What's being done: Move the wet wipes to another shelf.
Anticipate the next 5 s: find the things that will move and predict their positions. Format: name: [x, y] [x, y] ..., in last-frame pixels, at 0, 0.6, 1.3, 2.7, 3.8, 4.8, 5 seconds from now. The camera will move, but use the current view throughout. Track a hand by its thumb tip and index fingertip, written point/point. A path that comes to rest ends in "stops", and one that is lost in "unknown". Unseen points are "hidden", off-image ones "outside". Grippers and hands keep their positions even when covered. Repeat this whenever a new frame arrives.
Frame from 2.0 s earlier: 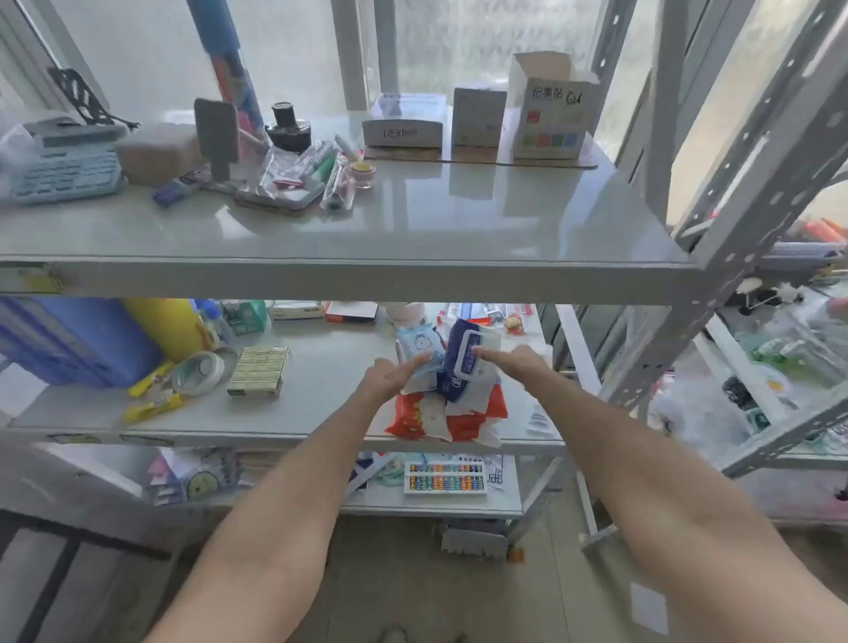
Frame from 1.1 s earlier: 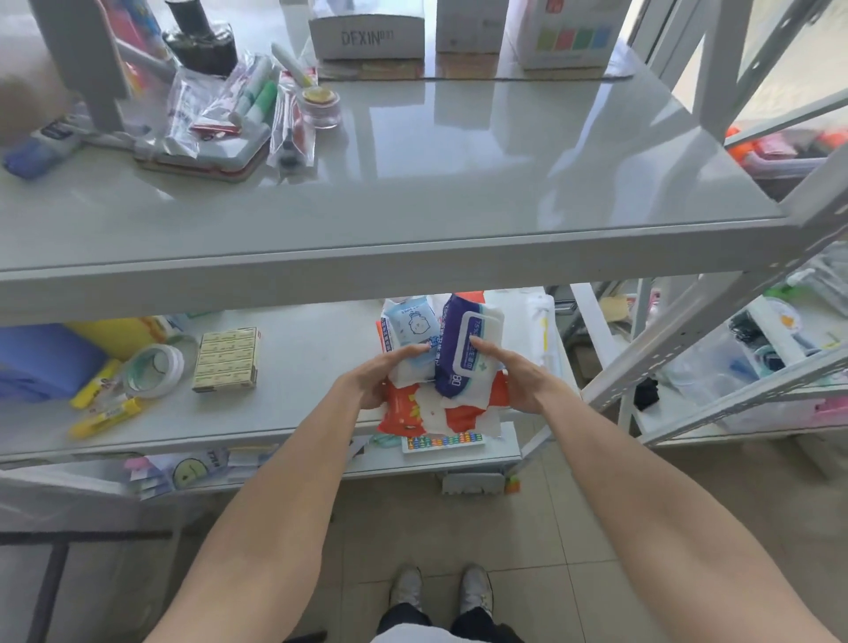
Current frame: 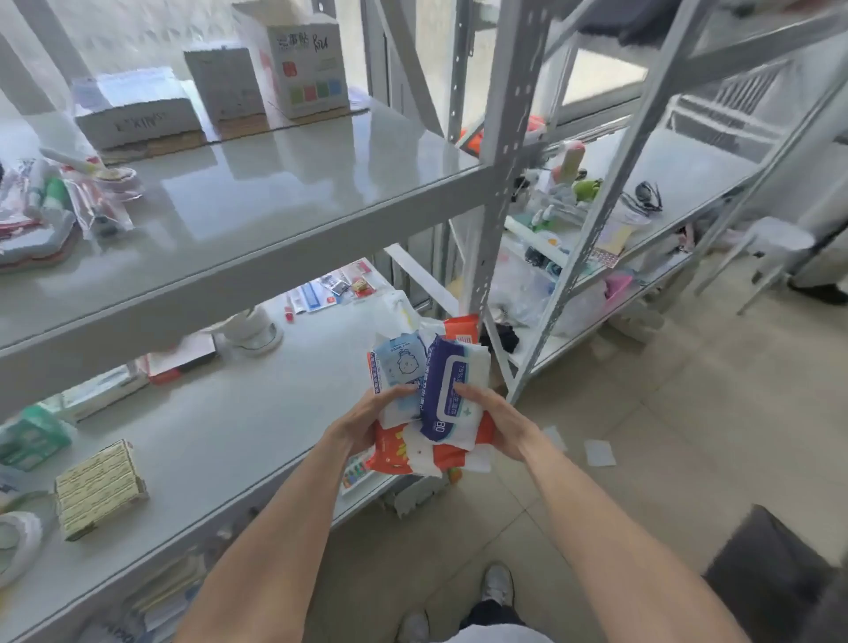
small light blue wipes pack: [401, 361] [665, 331] [809, 280] [829, 216] [774, 140] [681, 146] [686, 142]
purple and white wipes pack: [453, 391] [746, 377] outside outside [844, 124] [762, 112] [759, 114]
purple and white wipes pack: [399, 402] [640, 366] [771, 311] [807, 240] [772, 162] [694, 160] [701, 158]
orange and white wipes pack: [399, 444] [654, 394] [765, 319] [835, 230] [830, 133] [770, 129] [776, 118]
orange and white wipes pack: [461, 435] [783, 411] outside outside outside [829, 84] [831, 74]
left hand: [420, 390]/[418, 389] [681, 366]/[660, 367] [815, 303]/[798, 311] outside/[824, 243] [795, 147]/[773, 159] [702, 142]/[669, 159] [697, 147]/[674, 147]
right hand: [448, 392]/[446, 385] [731, 381]/[697, 376] outside/[827, 319] outside [828, 138]/[803, 148] [720, 132]/[712, 133] [721, 130]/[710, 136]

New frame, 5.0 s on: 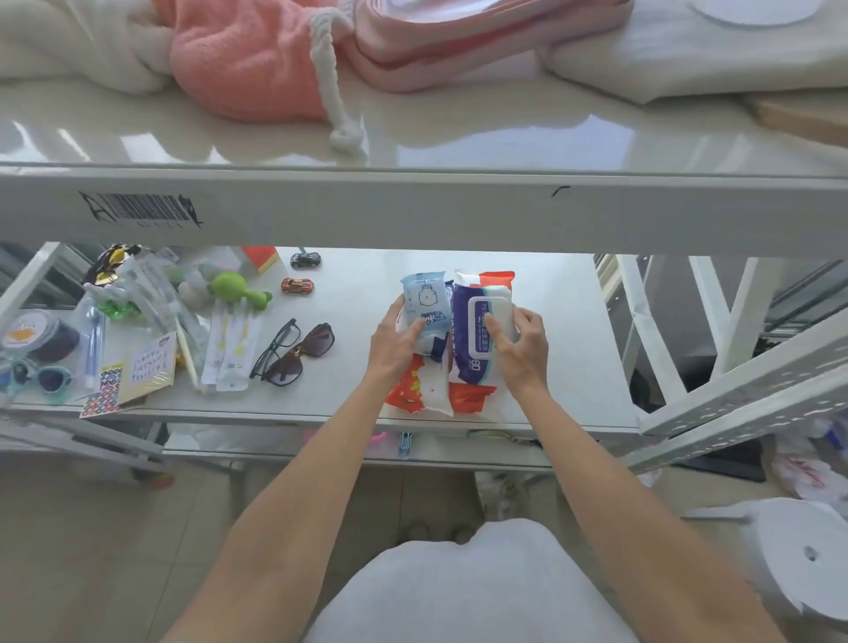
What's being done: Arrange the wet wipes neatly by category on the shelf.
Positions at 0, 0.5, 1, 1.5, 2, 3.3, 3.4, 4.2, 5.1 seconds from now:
small light blue wipes pack: [425, 300] [430, 301] [420, 304] [433, 290] [559, 291] [596, 339] [596, 339] [588, 346] [588, 346]
small light blue wipes pack: hidden hidden [489, 314] [489, 314] [489, 314] [561, 343] [554, 342] stops
purple and white wipes pack: [481, 333] [480, 323] [560, 330] [531, 341] [532, 351] stops
purple and white wipes pack: [431, 342] [434, 341] [427, 339] [432, 330] [555, 338] [587, 379] stops
orange and white wipes pack: [420, 382] [420, 382] [420, 382] [420, 382] [420, 382] [420, 382] [420, 382] [372, 349] [362, 324]
orange and white wipes pack: [478, 378] [478, 378] [478, 378] [478, 378] [478, 378] [478, 378] [529, 317] [474, 308] [445, 337]
left hand: [422, 319]/[405, 297] [438, 315]/[402, 306] [427, 321]/[408, 323] [438, 312]/[433, 306] [558, 323]/[546, 323] [534, 340]/[532, 325] [488, 333]/[484, 318] [405, 342]/[354, 354] [391, 331]/[375, 329]
right hand: [486, 314]/[498, 314] [490, 299]/[500, 310] [580, 318]/[576, 336] [532, 303]/[539, 303] [555, 309]/[571, 297] [582, 361]/[591, 346] [577, 363]/[584, 349] [480, 327]/[482, 325] [446, 358]/[499, 365]

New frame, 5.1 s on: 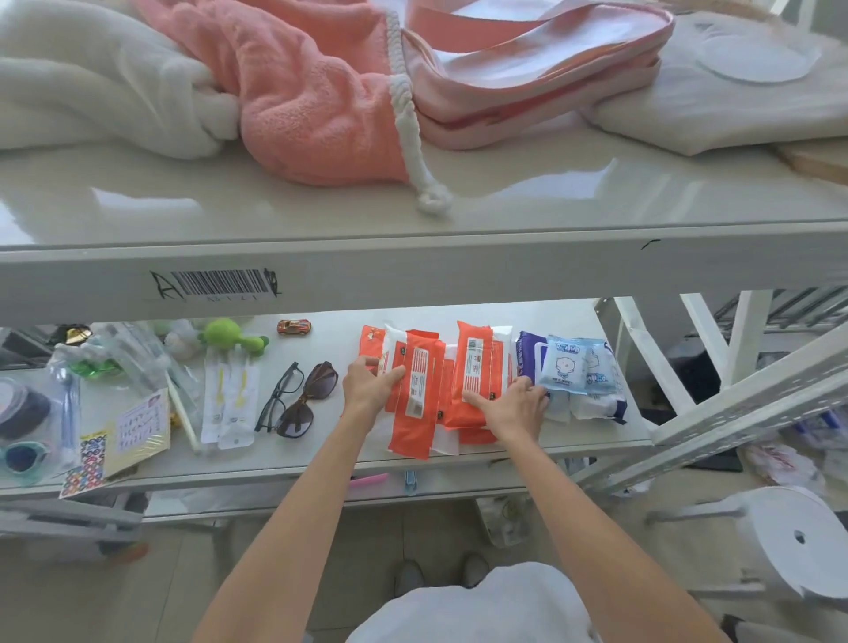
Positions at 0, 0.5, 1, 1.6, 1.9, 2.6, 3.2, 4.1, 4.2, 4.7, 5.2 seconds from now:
orange and white wipes pack: [382, 365] [389, 374] [384, 373] [384, 373] [384, 373] [384, 373] [365, 371] [365, 373] [365, 373] [365, 373] [372, 374]
orange and white wipes pack: [423, 394] [423, 394] [423, 394] [423, 394] [423, 394] [446, 377] [432, 388] [434, 389] [433, 389] [439, 391] [437, 398]
orange and white wipes pack: [478, 374] [498, 343] [458, 370] [458, 367] [468, 385] [471, 394] [471, 394] hidden hidden hidden hidden
orange and white wipes pack: [474, 427] [474, 427] [496, 389] [490, 375] [505, 370] [486, 384] [506, 386] [485, 379] [489, 380] stops
left hand: [404, 368]/[386, 366] [395, 372]/[383, 344] [476, 370]/[437, 378] [445, 362]/[435, 371] [461, 379]/[442, 365] [450, 395]/[423, 365] [427, 384]/[403, 365] [449, 396]/[434, 368] [450, 395]/[431, 367] [454, 396]/[434, 370] [394, 371]/[343, 363]
right hand: [463, 390]/[514, 392] [495, 360]/[510, 354] [526, 401]/[523, 403] [488, 378]/[489, 382] [510, 371]/[522, 363] [493, 386]/[524, 393] [510, 388]/[528, 400] [469, 398]/[471, 399] [477, 399]/[478, 399] [491, 388]/[520, 400] [490, 390]/[520, 383]

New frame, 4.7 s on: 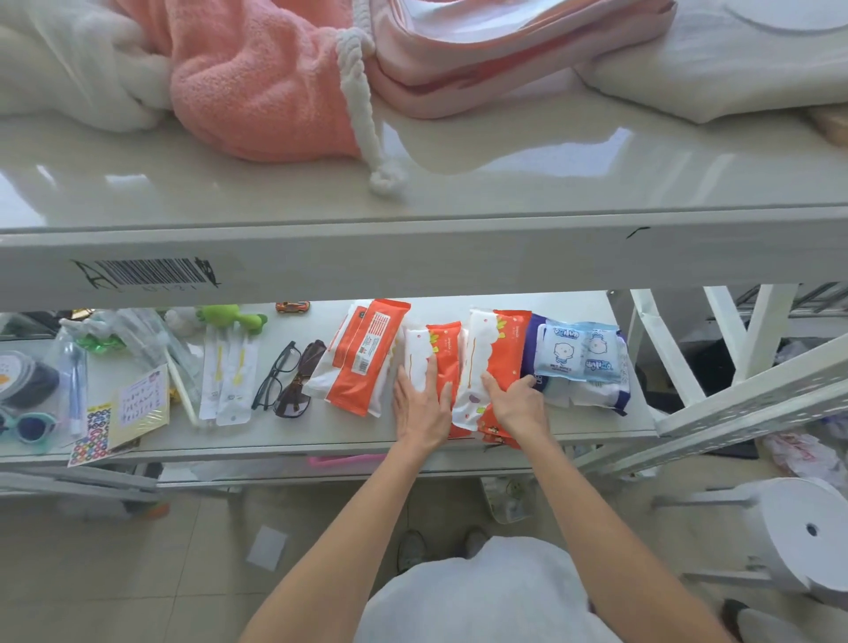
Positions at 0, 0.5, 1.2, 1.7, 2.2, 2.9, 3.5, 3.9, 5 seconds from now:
small light blue wipes pack: [600, 351] [600, 351] [600, 351] [600, 351] [600, 351] [600, 351] [600, 351] [604, 352] [621, 319]
small light blue wipes pack: [562, 350] [562, 350] [562, 350] [562, 350] [562, 350] [562, 350] [562, 350] [562, 350] [584, 317]
orange and white wipes pack: [358, 355] [367, 355] [363, 358] [363, 358] [369, 357] [423, 343] [438, 357] [433, 363] [433, 363]
orange and white wipes pack: [492, 371] [488, 371] [488, 371] [488, 371] [488, 365] [487, 369] [499, 370] [518, 392] [518, 392]
left hand: [450, 381]/[432, 353] [390, 353]/[339, 343] [453, 371]/[416, 345] [445, 370]/[414, 336] [392, 354]/[344, 332] [443, 333]/[411, 308] [471, 352]/[408, 322] [534, 344]/[520, 331] [566, 306]/[555, 311]
right hand: [488, 373]/[519, 386] [487, 375]/[520, 368] [486, 373]/[515, 372] [504, 377]/[523, 372] [454, 376]/[529, 368] [492, 368]/[522, 377] [495, 376]/[508, 376] [596, 360]/[633, 378] [634, 321]/[639, 317]

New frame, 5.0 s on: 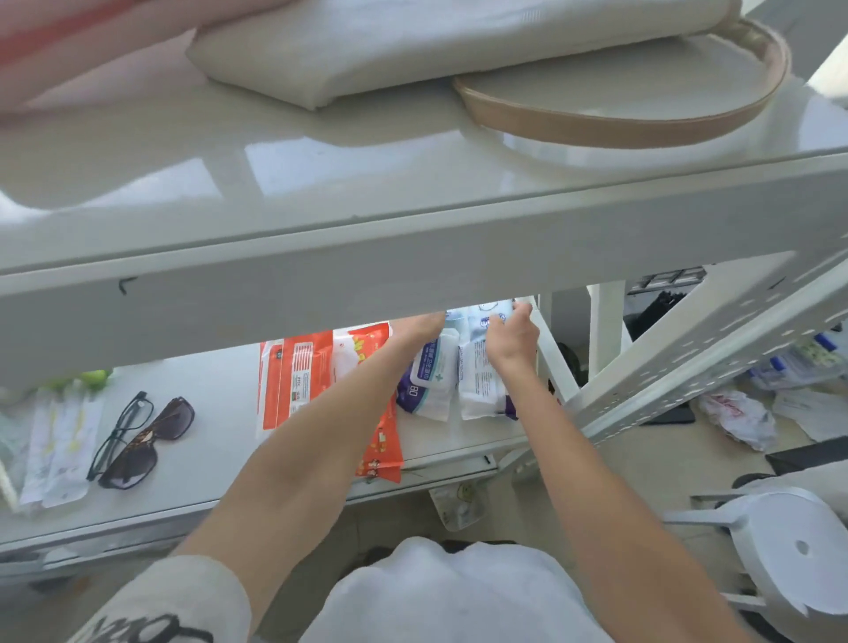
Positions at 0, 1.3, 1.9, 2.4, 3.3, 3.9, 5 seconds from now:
small light blue wipes pack: [492, 320] [457, 306] [457, 306] [457, 306] [457, 306] [457, 304] [485, 370]
small light blue wipes pack: [458, 321] [417, 310] [417, 310] [417, 310] [417, 310] [421, 305] [438, 368]
purple and white wipes pack: [429, 374] [376, 368] [365, 372] [363, 373] [423, 388] [427, 401] [427, 401]
purple and white wipes pack: [485, 379] [479, 390] [451, 378] [448, 387] [477, 390] [481, 399] [481, 399]
left hand: [438, 312]/[432, 318] [379, 355]/[344, 344] [392, 376]/[351, 348] [396, 388]/[335, 348] [447, 400]/[421, 367] [424, 330]/[417, 327] [444, 375]/[411, 367]
right hand: [505, 320]/[513, 314] [453, 391]/[508, 384] [457, 364]/[475, 359] [453, 373]/[459, 377] [473, 379]/[490, 360] [463, 309]/[482, 307] [484, 377]/[512, 378]

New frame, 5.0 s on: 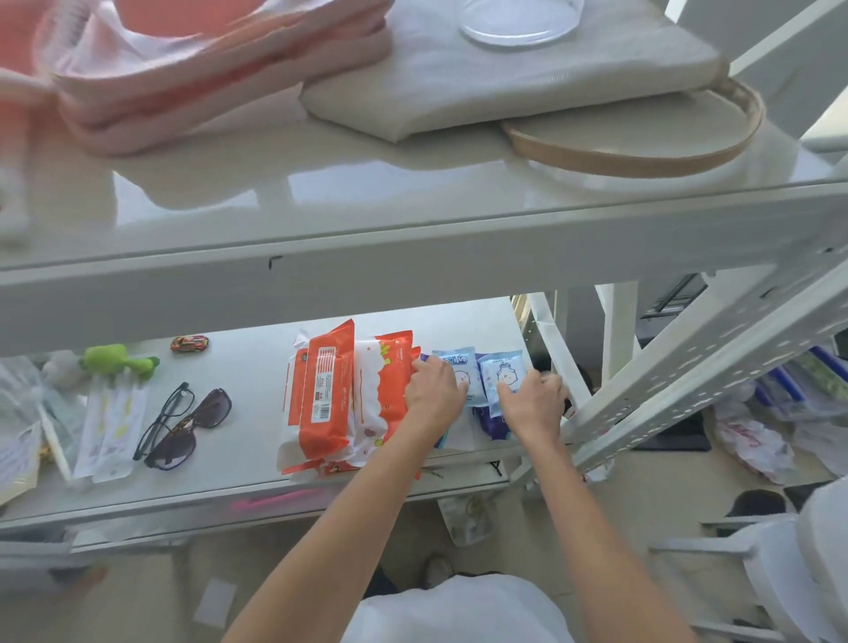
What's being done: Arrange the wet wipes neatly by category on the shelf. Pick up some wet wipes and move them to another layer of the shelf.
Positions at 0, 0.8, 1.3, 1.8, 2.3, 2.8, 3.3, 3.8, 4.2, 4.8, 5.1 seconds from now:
small light blue wipes pack: [504, 377] [507, 383] [385, 380] [376, 376] [374, 373] [381, 377] [335, 425] outside outside outside outside
small light blue wipes pack: [460, 373] [474, 365] [310, 365] [303, 370] [321, 375] [329, 382] [272, 454] outside outside outside outside
purple and white wipes pack: [448, 403] [459, 401] [314, 405] [306, 405] [307, 403] [319, 412] [280, 491] outside outside outside outside
purple and white wipes pack: [501, 410] [505, 418] [373, 413] [370, 412] [374, 412] [382, 418] [348, 470] outside outside outside outside
orange and white wipes pack: [318, 396] [318, 396] [318, 396] [318, 396] [309, 456] [322, 470] [298, 549] outside outside outside outside
orange and white wipes pack: [384, 391] [384, 391] [384, 391] [384, 391] [391, 458] [402, 466] [385, 506] outside outside outside outside
left hand: [464, 379]/[434, 372] [479, 383]/[444, 364] [317, 379]/[322, 381] [310, 378]/[298, 377] [322, 392]/[312, 384] [331, 401]/[340, 394] [283, 473]/[290, 453] outside outside outside outside
right hand: [502, 384]/[528, 386] [495, 392]/[489, 384] [373, 385]/[369, 379] [360, 379]/[389, 373] [359, 383]/[367, 381] [367, 387]/[370, 384] [325, 442]/[325, 438] outside outside outside outside

